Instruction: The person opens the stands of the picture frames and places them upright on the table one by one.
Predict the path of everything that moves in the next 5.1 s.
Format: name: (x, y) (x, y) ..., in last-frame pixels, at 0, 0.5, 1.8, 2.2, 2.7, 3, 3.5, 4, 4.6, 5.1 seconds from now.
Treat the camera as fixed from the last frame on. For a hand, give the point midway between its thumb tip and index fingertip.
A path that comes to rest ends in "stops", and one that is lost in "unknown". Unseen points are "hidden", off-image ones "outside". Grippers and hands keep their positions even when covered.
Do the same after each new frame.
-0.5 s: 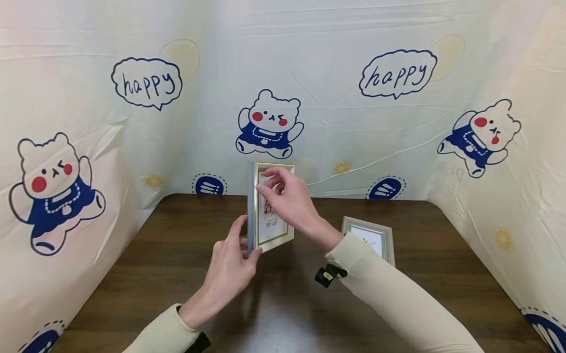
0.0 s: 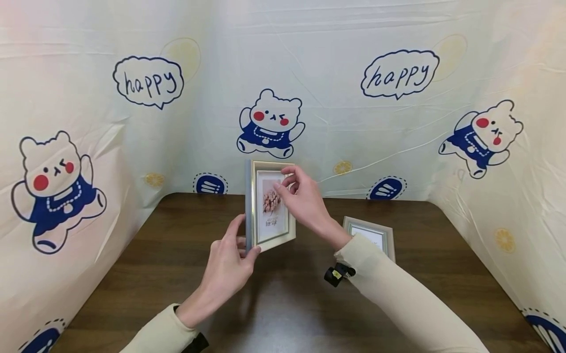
cream picture frame with pink flower photo: (272, 205) (274, 206) (269, 208) (267, 207) (265, 209) (263, 212) (258, 217) (257, 218) stops
left hand: (245, 233) (245, 235) (233, 232) (230, 231) (227, 230) (226, 231) (223, 235) (222, 237) stops
right hand: (269, 179) (282, 182) (288, 184) (286, 185) (285, 187) (283, 189) (278, 193) (275, 196) (273, 199) (272, 200)

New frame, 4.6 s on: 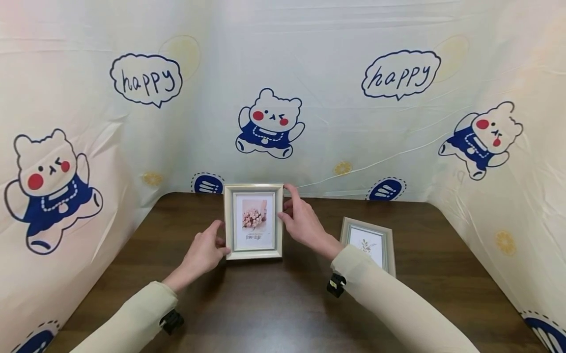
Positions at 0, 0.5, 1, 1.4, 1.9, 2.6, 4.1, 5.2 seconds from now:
left hand: (220, 240) (219, 240) (219, 240) (219, 242) (218, 244) (219, 246) (240, 265) (273, 265)
right hand: (273, 200) (272, 201) (272, 202) (272, 202) (271, 204) (271, 206) (285, 219) (294, 235)

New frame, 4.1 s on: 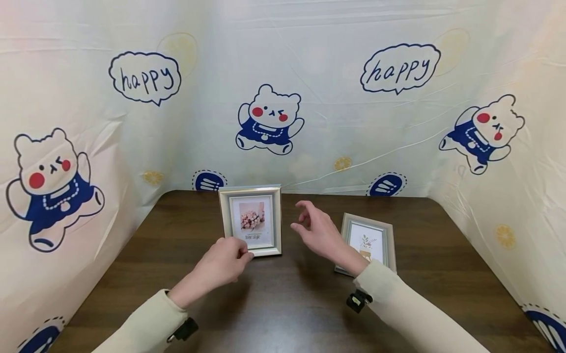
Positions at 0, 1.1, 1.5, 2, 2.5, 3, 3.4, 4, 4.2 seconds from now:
left hand: (240, 262) (274, 262) (278, 261) (281, 260) (291, 252) (303, 247) (312, 244) (321, 246) (324, 247)
right hand: (285, 216) (294, 232) (296, 235) (301, 238) (307, 237) (316, 235) (327, 234) (348, 230) (357, 230)

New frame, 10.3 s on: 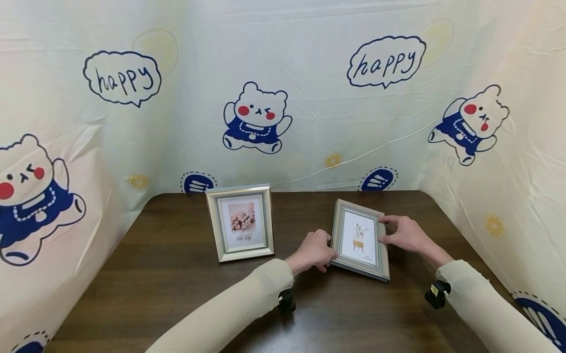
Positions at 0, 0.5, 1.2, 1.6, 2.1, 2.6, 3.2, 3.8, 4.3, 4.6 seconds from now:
gray picture frame with deer drawing: (360, 238) (360, 237) (359, 235) (360, 233) (359, 230) (359, 227) (358, 225) stops
left hand: (327, 257) (329, 256) (328, 256) (330, 252) (329, 249) (329, 247) (329, 244) stops
right hand: (371, 230) (371, 229) (370, 227) (371, 225) (371, 222) (370, 220) (371, 218) stops

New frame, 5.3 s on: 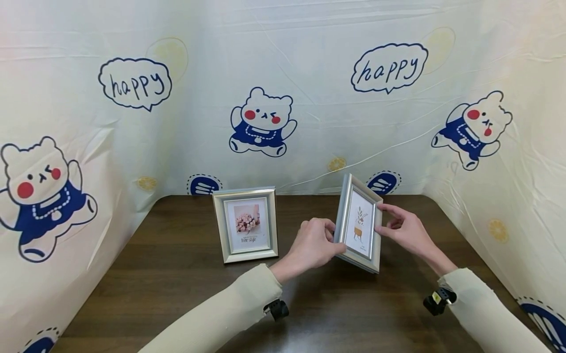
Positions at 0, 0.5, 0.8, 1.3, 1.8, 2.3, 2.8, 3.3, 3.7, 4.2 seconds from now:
gray picture frame with deer drawing: (359, 225) (359, 224) (359, 224) (359, 224) (357, 224) (356, 223) (357, 219) (356, 217) stops
right hand: (370, 217) (369, 217) (368, 217) (367, 218) (367, 216) (367, 197) (352, 188) stops

